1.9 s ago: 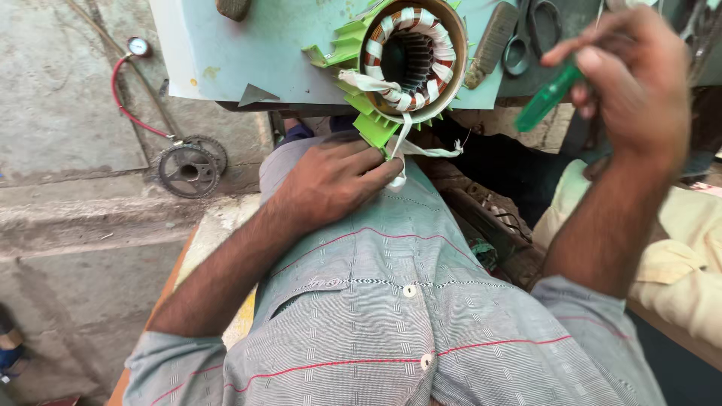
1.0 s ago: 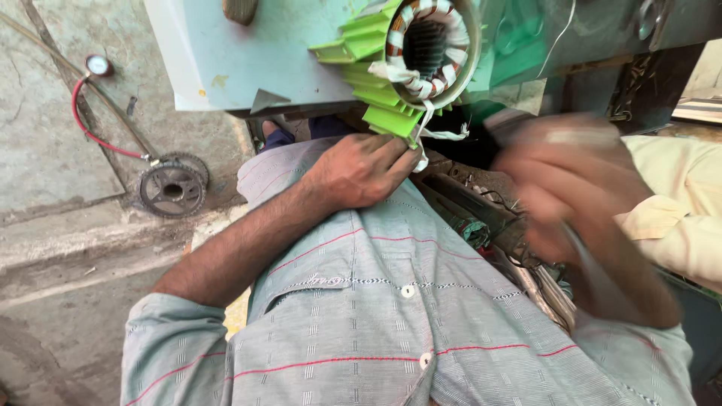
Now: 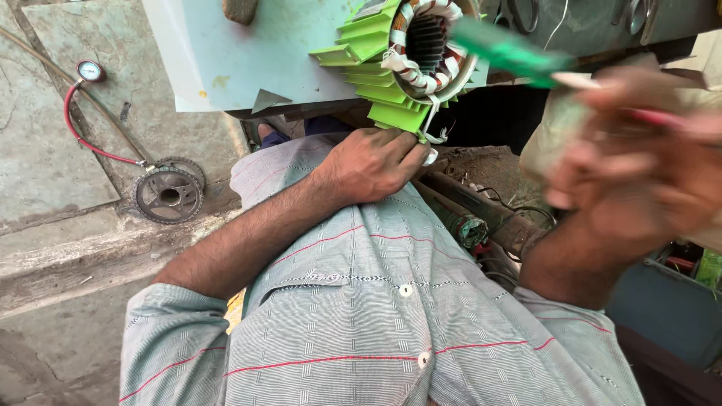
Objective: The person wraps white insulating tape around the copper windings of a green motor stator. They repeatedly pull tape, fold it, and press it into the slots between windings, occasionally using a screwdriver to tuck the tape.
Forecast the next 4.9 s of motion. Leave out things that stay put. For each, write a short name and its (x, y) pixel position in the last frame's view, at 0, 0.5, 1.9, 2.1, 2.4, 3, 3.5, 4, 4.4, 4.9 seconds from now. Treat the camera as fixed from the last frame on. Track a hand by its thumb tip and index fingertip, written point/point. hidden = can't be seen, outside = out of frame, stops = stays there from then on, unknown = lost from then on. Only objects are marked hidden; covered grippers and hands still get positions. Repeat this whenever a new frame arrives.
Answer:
green motor stator: (415, 54) hidden (475, 26) (437, 36) (437, 36) (473, 15) (477, 20) (442, 44) outside outside
long green-handled screwdriver: (570, 79) (581, 120) (590, 36) (579, 4) outside stops
white insulating tape strip: (430, 124) hidden (498, 41) (472, 136) (478, 141) (502, 83) (512, 95) (452, 151) (425, 91) (420, 104)
right hand: (649, 118)/(599, 117) outside/(662, 174) (610, 35)/(616, 26) unknown

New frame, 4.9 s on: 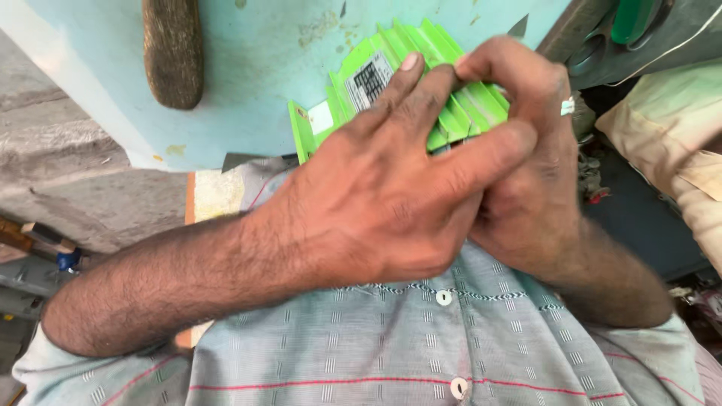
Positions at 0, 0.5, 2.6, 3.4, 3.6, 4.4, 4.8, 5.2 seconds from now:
green motor stator: (406, 96) (462, 216) (578, 211) (555, 199) (576, 215) (581, 207) (537, 172) (536, 166)
white insulating tape strip: (467, 223) (456, 238) (646, 183) (570, 229) (578, 238) hidden hidden (536, 213)
left hand: (460, 187)/(511, 142) (430, 268)/(437, 190) (521, 183)/(556, 162) (510, 176)/(512, 158) (519, 193)/(535, 169) (535, 188)/(542, 172) (517, 153)/(490, 141) (530, 147)/(514, 122)
right hand: (417, 166)/(444, 103) (451, 208)/(450, 192) (650, 180)/(710, 113) (559, 221)/(578, 211) (558, 218)/(579, 215) (637, 169)/(634, 169) (493, 210)/(535, 196) (564, 191)/(528, 199)

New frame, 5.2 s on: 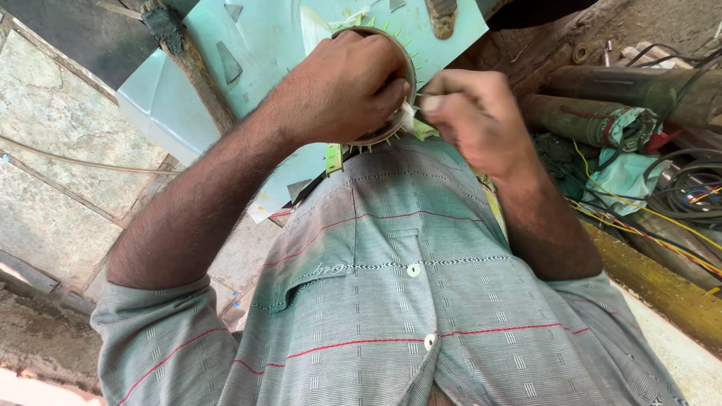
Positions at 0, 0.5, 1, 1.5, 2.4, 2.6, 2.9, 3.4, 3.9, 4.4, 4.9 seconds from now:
green motor stator: (367, 85) (367, 83) (363, 73) (361, 69) (364, 86) (360, 86) (354, 86) (344, 87) (337, 99) (316, 106) (333, 106)
white insulating tape strip: (406, 115) (401, 105) (395, 103) (389, 90) (396, 80) (405, 71) (377, 81) (384, 91) (383, 117) (368, 124) (375, 97)
left hand: (401, 87)/(389, 82) (404, 79)/(401, 28) (373, 72)/(372, 24) (340, 53)/(342, 30) (323, 61)/(311, 42) unknown
right hand: (423, 94)/(427, 118) (410, 109)/(435, 126) (404, 117)/(429, 122) (391, 120)/(402, 118) (415, 121)/(430, 130) (409, 109)/(426, 110) (393, 80)/(402, 97) (408, 54)/(406, 56) (395, 123)/(394, 112) (387, 131)/(369, 126) (379, 77)/(356, 92)

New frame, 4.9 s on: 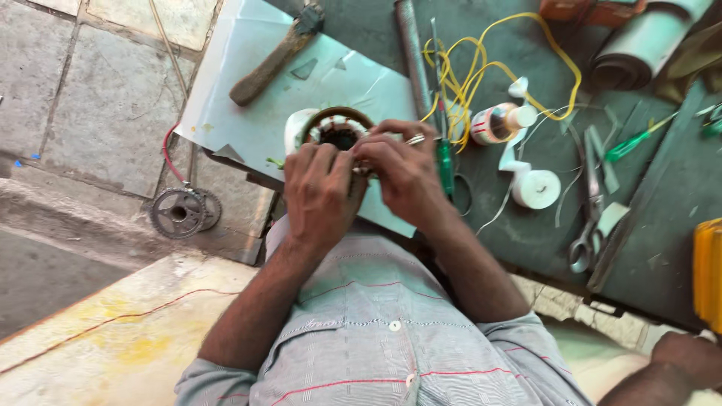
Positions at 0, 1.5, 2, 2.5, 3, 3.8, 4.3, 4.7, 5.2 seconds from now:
green motor stator: (335, 144) (342, 141) (330, 146) (332, 135) (325, 139) (321, 159) (311, 148) (310, 142) (325, 145)
white insulating tape strip: (361, 167) (359, 163) (348, 174) (344, 159) (347, 159) (354, 185) (333, 193) (350, 174) (355, 181)
left hand: (361, 171)/(352, 158) (347, 158)/(345, 147) (334, 148)/(322, 117) (320, 154)/(319, 145) (337, 157)/(337, 160) (329, 206)/(328, 190) (333, 203)/(323, 187) (338, 169)/(337, 184) (347, 220)/(339, 209)
right hand: (372, 161)/(359, 152) (359, 174)/(368, 169) (372, 170)/(374, 164) (370, 179)/(355, 163) (366, 178)/(370, 179) (372, 203)/(357, 191) (363, 190)/(367, 193) (362, 193)/(361, 195) (372, 204)/(364, 196)

